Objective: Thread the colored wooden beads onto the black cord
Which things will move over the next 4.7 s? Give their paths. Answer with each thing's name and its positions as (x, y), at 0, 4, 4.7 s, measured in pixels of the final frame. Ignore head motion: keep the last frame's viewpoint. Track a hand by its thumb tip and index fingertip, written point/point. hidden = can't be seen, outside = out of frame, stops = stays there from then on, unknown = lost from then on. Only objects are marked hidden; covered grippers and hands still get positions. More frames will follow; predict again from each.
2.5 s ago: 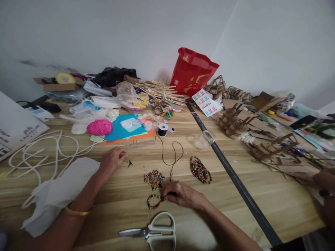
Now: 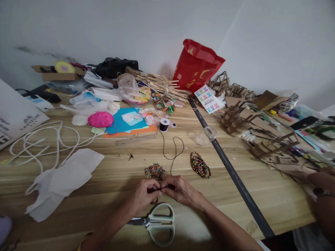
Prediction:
black cord strung with colored beads: (156, 198) (159, 191) (161, 196)
left hand: (161, 194)/(160, 195) (156, 187)/(157, 183) (167, 191)/(163, 194)
right hand: (162, 191)/(160, 192) (169, 193)/(166, 196) (168, 189)/(166, 190)

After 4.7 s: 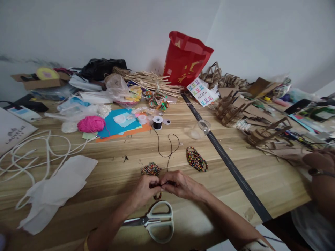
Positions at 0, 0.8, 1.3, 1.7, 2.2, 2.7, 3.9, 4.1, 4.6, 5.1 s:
black cord strung with colored beads: (157, 195) (154, 198) (160, 196) (166, 188) (166, 179) (170, 179) (165, 183) (166, 183) (174, 183) (187, 180)
left hand: (163, 189)/(160, 193) (161, 187)/(161, 188) (159, 182)/(159, 188) (156, 185)/(155, 187) (146, 186)/(145, 191) (138, 189)/(137, 192) (140, 189)/(142, 192) (143, 188)/(145, 190) (148, 186)/(150, 188) (149, 185)/(151, 187)
right hand: (164, 187)/(161, 189) (170, 176)/(167, 177) (172, 177)/(169, 175) (179, 176)/(176, 174) (190, 173)/(187, 177) (195, 170)/(193, 173) (163, 186)/(160, 186) (162, 184)/(161, 186) (172, 182)/(172, 184) (152, 189)/(152, 188)

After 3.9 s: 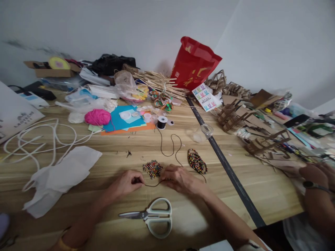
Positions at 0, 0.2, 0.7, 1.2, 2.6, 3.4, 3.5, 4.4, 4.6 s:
black cord strung with colored beads: (166, 180) (167, 180) (175, 181) (188, 179) stops
left hand: (142, 184)/(144, 187) (145, 183)/(146, 185) (149, 181)/(152, 184) (151, 181)/(152, 183) (150, 180)/(152, 184) (155, 179)/(155, 182) (155, 178)/(155, 181) (151, 177)/(154, 178) (150, 177)/(153, 178)
right hand: (165, 182)/(162, 182) (163, 181)/(163, 183) (173, 181)/(173, 182) (154, 184)/(153, 184) (154, 185)/(154, 183) (158, 180)/(156, 181) (158, 179)/(157, 181) (162, 171)/(160, 173) (162, 170)/(161, 173)

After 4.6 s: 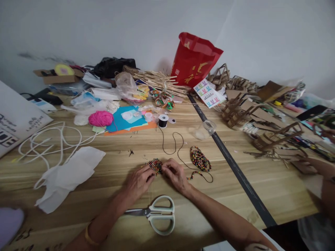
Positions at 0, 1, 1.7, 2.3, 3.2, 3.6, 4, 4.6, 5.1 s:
black cord strung with colored beads: (192, 175) (192, 176) (192, 176) (192, 175) (192, 175) (192, 175) (192, 175) (183, 176) (195, 172)
right hand: (163, 168)/(163, 171) (162, 170)/(161, 173) (161, 172)/(161, 175) (160, 174)/(159, 177) (159, 178)/(157, 180) (157, 181)/(155, 181) (156, 184)/(156, 182) (176, 162)/(177, 166) (162, 174)/(163, 172)

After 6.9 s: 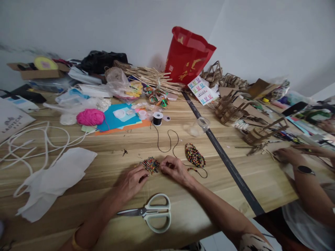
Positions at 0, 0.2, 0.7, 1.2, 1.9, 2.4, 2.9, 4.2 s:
left hand: (147, 175)/(150, 177) (146, 174)/(149, 176) (145, 174)/(149, 175) (147, 175)/(149, 178) (152, 178)/(151, 181) (149, 179)/(148, 177) (150, 183)/(148, 180) (150, 183)/(148, 180)
right hand: (161, 168)/(161, 168) (160, 171)/(158, 173) (159, 173)/(157, 173) (158, 175)/(157, 176) (153, 180)/(151, 180) (154, 179)/(155, 180) (155, 181)/(153, 182) (153, 182)/(152, 183)

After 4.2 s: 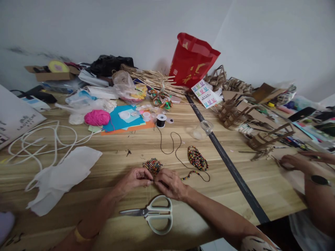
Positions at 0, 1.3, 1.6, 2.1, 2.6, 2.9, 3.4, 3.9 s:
left hand: (153, 183)/(151, 181) (153, 184)/(153, 181) (153, 183)/(151, 181) (154, 183)/(151, 182) (152, 183)/(150, 183) stops
right hand: (156, 183)/(155, 184) (155, 184)/(154, 185) (155, 184)/(154, 185) (155, 184)/(155, 185) (155, 185)/(154, 183) (154, 189)/(154, 183) (153, 190)/(151, 186) (154, 187)/(152, 186)

